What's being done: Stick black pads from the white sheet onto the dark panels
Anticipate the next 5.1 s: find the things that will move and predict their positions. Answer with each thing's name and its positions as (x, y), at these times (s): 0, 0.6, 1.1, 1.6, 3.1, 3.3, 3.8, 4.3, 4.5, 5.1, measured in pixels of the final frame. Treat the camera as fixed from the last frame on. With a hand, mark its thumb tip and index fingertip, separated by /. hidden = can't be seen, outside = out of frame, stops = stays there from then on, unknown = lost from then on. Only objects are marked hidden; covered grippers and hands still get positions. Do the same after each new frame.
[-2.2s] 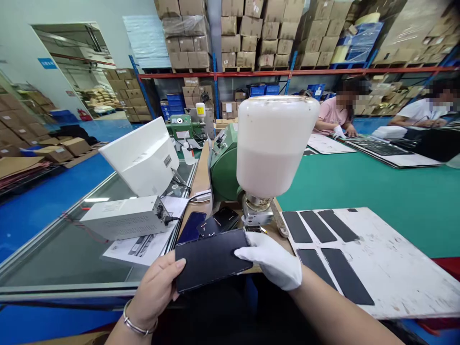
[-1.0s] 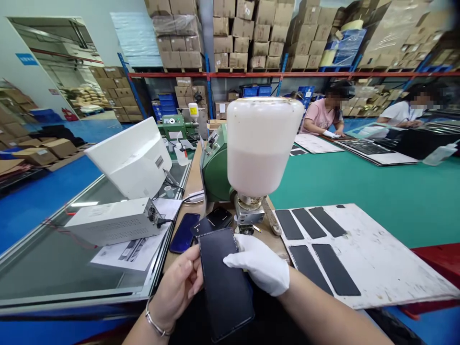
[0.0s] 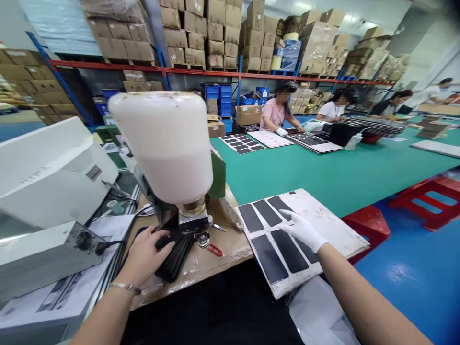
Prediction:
dark rectangular panel: hidden (168, 233) (193, 330) (212, 341) (134, 286) (162, 284) (217, 278) (190, 303) (177, 316) (224, 245)
dark rectangular panel: hidden hidden hidden (186, 328) hidden hidden (192, 295) (161, 338) outside (181, 308)
left hand: (176, 243)/(172, 236) (167, 246)/(160, 241) (172, 344)/(190, 313) (179, 337)/(197, 332) (125, 301)/(122, 323) (155, 293)/(157, 295) (213, 245)/(214, 248) unknown
right hand: (284, 219)/(283, 214) (217, 291)/(213, 277) (200, 301)/(195, 265) (214, 320)/(203, 287) (161, 267)/(156, 273) (190, 271)/(186, 274) (231, 245)/(219, 244) unknown

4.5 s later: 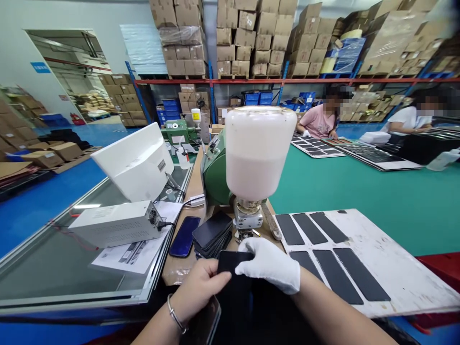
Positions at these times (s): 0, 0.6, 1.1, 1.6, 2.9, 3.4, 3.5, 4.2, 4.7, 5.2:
dark rectangular panel: (235, 292) (284, 243) (196, 260) (268, 289) (393, 260) (387, 273) stops
dark rectangular panel: (208, 321) (236, 288) (130, 331) (209, 292) hidden (246, 281) (252, 282) (277, 257) (246, 244) (225, 262)
dark rectangular panel: hidden hidden hidden hidden hidden hidden hidden (225, 286) (194, 301) (197, 318)
left hand: (234, 281)/(234, 286) (258, 236)/(257, 247) (167, 259)/(179, 262) (246, 246)/(254, 260) unknown
right hand: (238, 269)/(243, 261) (298, 242)/(289, 240) (214, 254)/(205, 248) (262, 283)/(256, 271) (377, 241)/(375, 231) (311, 240)/(310, 246) (280, 259)/(271, 271) (292, 249)/(288, 269) (262, 238)/(254, 248) (256, 259)/(239, 252)

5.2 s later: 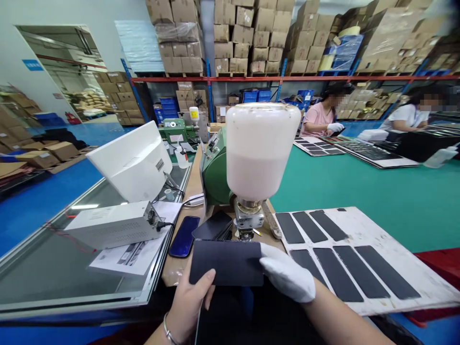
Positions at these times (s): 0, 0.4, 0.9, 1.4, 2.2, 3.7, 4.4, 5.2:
dark rectangular panel: (226, 264) (278, 272) (217, 286) (268, 272) (197, 259) (277, 257) (316, 240) (351, 225)
dark rectangular panel: (199, 321) (247, 276) (181, 319) (231, 323) (134, 330) (194, 295) (229, 277) (260, 261)
left hand: (217, 269)/(213, 257) (272, 244)/(274, 247) (208, 252)/(213, 246) (259, 295)/(264, 290) (167, 265)/(176, 265) (210, 258)/(229, 255) (252, 253)/(256, 262) (233, 252)/(257, 273)
right hand: (259, 260)/(241, 252) (293, 250)/(273, 248) (221, 256)/(208, 252) (281, 254)/(280, 248) (218, 254)/(209, 248) (276, 255)/(268, 245) unknown

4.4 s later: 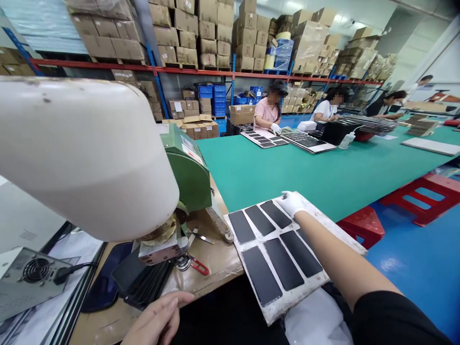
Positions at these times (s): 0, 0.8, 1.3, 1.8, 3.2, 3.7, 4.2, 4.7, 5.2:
dark rectangular panel: (262, 242) (292, 214) stops
dark rectangular panel: outside outside (143, 329) hidden hidden (166, 323) hidden hidden hidden
left hand: (176, 297)/(191, 298) (139, 313)/(179, 328) (171, 299)/(181, 293) outside outside (182, 277)/(188, 285) outside outside (122, 301)/(164, 286)

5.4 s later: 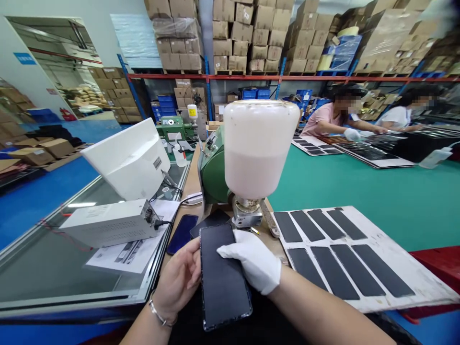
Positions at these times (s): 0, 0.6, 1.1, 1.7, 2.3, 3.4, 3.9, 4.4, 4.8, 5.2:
dark rectangular panel: (223, 275) (311, 244) (412, 255) (408, 258) (402, 263) stops
dark rectangular panel: hidden hidden hidden (217, 223) (211, 225) (280, 240) (191, 257) (264, 282) (269, 270) (203, 292)
left hand: (190, 245)/(212, 239) (215, 255)/(231, 250) (241, 253)/(249, 253) (219, 229)/(213, 225) (208, 237)/(201, 234) (263, 245)/(263, 244) (173, 268)/(166, 284) (253, 257)/(252, 245) (257, 237)/(260, 234) (197, 259)/(202, 248)
right hand: (218, 254)/(214, 246) (307, 242)/(299, 225) (396, 245)/(399, 229) (300, 267)/(295, 253) (248, 303)/(242, 294) (300, 239)/(301, 254) (215, 244)/(210, 259) (295, 249)/(278, 264) (273, 239)/(258, 232) (207, 261)/(208, 260)

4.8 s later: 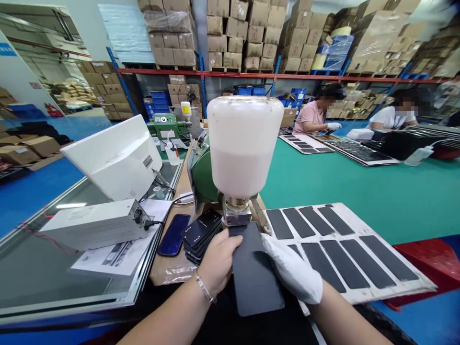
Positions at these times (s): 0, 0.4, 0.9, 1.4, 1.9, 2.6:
dark rectangular panel: (256, 269) (187, 295) (249, 269) (247, 241) (188, 266) (263, 267)
left hand: (244, 237)/(248, 234) (182, 261)/(189, 249) (238, 284)/(241, 283) (225, 235)/(227, 241) (163, 269)/(172, 273) (229, 232)/(245, 245)
right hand: (261, 238)/(246, 232) (191, 263)/(194, 261) (265, 252)/(263, 246) (263, 236)/(257, 238) (211, 257)/(204, 253) (259, 252)/(251, 243)

